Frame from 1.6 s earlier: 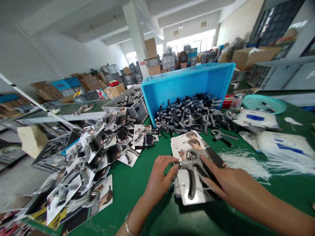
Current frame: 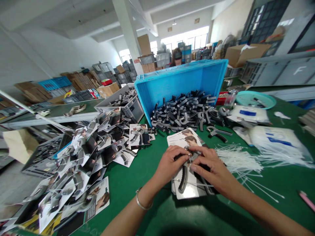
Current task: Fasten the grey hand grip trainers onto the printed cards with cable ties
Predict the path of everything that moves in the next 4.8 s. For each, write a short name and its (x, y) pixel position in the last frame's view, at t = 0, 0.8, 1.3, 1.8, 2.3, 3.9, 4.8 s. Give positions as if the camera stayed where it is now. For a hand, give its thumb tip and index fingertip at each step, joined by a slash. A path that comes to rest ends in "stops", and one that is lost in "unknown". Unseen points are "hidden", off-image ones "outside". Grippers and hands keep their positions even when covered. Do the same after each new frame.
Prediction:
printed black-and-white backing card: (192, 170) (192, 170) (192, 170) (192, 170) (192, 170) (188, 172) (139, 189)
grey hand grip trainer: (190, 167) (190, 166) (188, 162) (186, 167) (187, 165) (186, 162) (141, 184)
white cable tie: (188, 183) (188, 183) (185, 185) (183, 188) (183, 181) (178, 184) hidden
left hand: (190, 156)/(192, 156) (190, 156)/(190, 158) (197, 179)/(198, 182) (180, 187)/(178, 180) (180, 180)/(182, 178) (184, 191)/(179, 177) unknown
right hand: (193, 165)/(193, 170) (194, 160)/(190, 155) (193, 159)/(192, 160) (196, 206)/(193, 195) (187, 177)/(187, 179) (183, 182)/(183, 185) (239, 172)/(240, 174)

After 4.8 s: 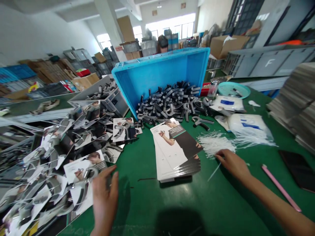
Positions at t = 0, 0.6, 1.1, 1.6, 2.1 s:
printed black-and-white backing card: (126, 182) (97, 196) stops
grey hand grip trainer: (129, 176) (96, 196) stops
printed black-and-white backing card: (173, 148) (168, 146) (168, 150) (158, 150) (158, 150)
white cable tie: hidden (211, 142) (209, 134) (192, 164) (162, 153)
right hand: (218, 155)/(219, 157) (212, 145)/(213, 147) (209, 134)/(210, 139) (188, 157)/(191, 154) (158, 166)/(162, 168)

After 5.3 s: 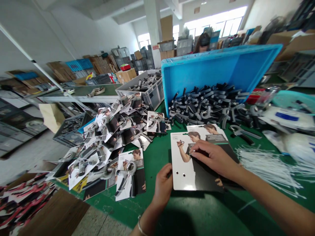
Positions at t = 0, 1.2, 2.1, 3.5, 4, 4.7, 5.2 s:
printed black-and-white backing card: (195, 161) (199, 154) (208, 164) (197, 169) (202, 170) stops
white cable tie: (190, 155) (194, 150) (206, 155) hidden hidden hidden hidden
white cable tie: hidden hidden (252, 201) (188, 146) (185, 147) (181, 149) (182, 150)
left hand: (180, 172)/(182, 171) (184, 150)/(179, 142) (188, 152)/(187, 148) (170, 149)/(173, 145) (178, 152)/(179, 147) (180, 172)/(183, 169) (177, 154)/(182, 155)
right hand: (193, 152)/(192, 155) (196, 152)/(192, 148) (259, 200)/(256, 199) (194, 148)/(193, 150) (189, 150)/(188, 149) (184, 146)/(183, 149) (186, 150)/(182, 151)

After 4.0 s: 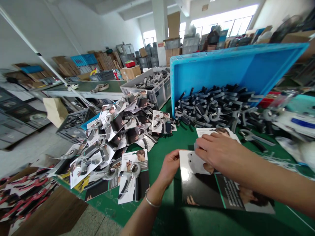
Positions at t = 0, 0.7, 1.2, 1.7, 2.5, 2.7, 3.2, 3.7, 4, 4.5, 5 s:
printed black-and-white backing card: (219, 182) (223, 182) (226, 185) (230, 188) (232, 190) (232, 189) (228, 188) (228, 186) (242, 191) (248, 163) (260, 174)
grey hand grip trainer: hidden hidden hidden hidden hidden hidden hidden hidden (297, 124) (274, 129) (270, 123)
white cable tie: hidden hidden hidden hidden hidden hidden hidden hidden hidden (220, 160) (226, 161)
white cable tie: (198, 154) (193, 155) (195, 156) (194, 158) (194, 158) (194, 158) (193, 158) (199, 156) (204, 154) (216, 178) (221, 178)
left hand: (189, 158)/(189, 152) (190, 179)/(193, 177) (187, 160)/(192, 161) (190, 162)/(188, 155) (194, 163)/(183, 149) (195, 165)/(184, 150) (191, 162)/(183, 151) (181, 155)/(183, 149) (193, 155)/(191, 148) (211, 173)/(204, 165) (195, 152)/(189, 145)
right hand: (202, 156)/(200, 155) (197, 152)/(194, 155) (199, 156)/(194, 158) (198, 158)/(192, 158) (196, 160)/(191, 158) (197, 159)/(191, 158) (196, 157)/(190, 157) (194, 160)/(195, 162) (216, 147)/(213, 150) (263, 140)/(261, 140) (282, 133)/(284, 140)

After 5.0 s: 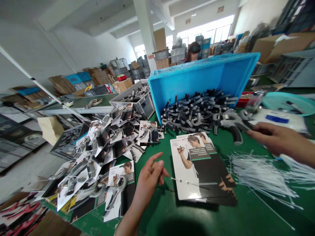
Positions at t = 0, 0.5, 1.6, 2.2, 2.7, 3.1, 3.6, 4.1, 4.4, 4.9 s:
printed black-and-white backing card: (201, 170) (201, 170) (201, 170) (201, 170) (201, 170) (201, 170) (201, 170) (201, 170) (194, 180) (194, 180)
grey hand grip trainer: (235, 125) (193, 164) (196, 170) (194, 170) (195, 171) (196, 173) (192, 167) (189, 170) (186, 182) (186, 189)
white cable tie: (193, 167) hidden (194, 159) (192, 160) (192, 161) (192, 160) hidden hidden hidden hidden
white cable tie: (191, 184) (191, 184) (191, 184) (191, 184) (191, 184) (191, 184) (191, 184) (191, 184) (191, 184) (183, 185)
left hand: (164, 161)/(164, 153) (177, 162)/(178, 154) (192, 160)/(195, 157) (191, 161)/(193, 160) (192, 164)/(195, 162) (191, 159)/(191, 162) (205, 182)/(205, 184) (202, 197)/(198, 186) (180, 188)/(179, 181) (174, 189)/(177, 187)
right hand: (245, 133)/(250, 139) (205, 165)/(208, 167) (195, 164)/(196, 167) (193, 165)/(195, 168) (194, 163)/(194, 166) (193, 165)/(194, 169) (195, 160)/(189, 149) (193, 161)/(188, 156) (193, 194)/(190, 189) (191, 191)/(190, 194)

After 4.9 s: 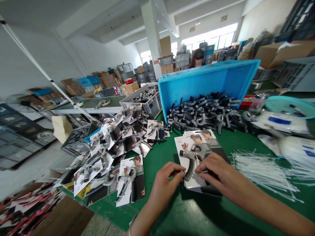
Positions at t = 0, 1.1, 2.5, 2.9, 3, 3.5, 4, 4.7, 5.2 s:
printed black-and-white backing card: (201, 164) (198, 161) (200, 158) (134, 156) (133, 155) (142, 157) stops
grey hand grip trainer: (196, 161) (197, 159) (196, 156) (136, 157) (133, 158) (143, 158) stops
white cable tie: (190, 174) (198, 170) (195, 172) hidden hidden hidden hidden hidden hidden
white cable tie: hidden hidden hidden hidden hidden (234, 162) (258, 154) (230, 156) (209, 158)
left hand: (183, 173)/(186, 171) (196, 171)/(198, 170) (195, 179)/(193, 168) (132, 172)/(129, 164) (130, 173)/(127, 164) (195, 155)/(184, 144) (191, 153)/(189, 145) (202, 166)/(207, 161) (197, 172)/(199, 176)
right hand: (198, 173)/(197, 176) (202, 171)/(203, 174) (204, 178)/(205, 181) (280, 178)/(278, 178) (279, 181)/(277, 182) (234, 161)/(237, 166) (255, 149)/(253, 146) (224, 161)/(220, 166) (203, 163)/(200, 168)

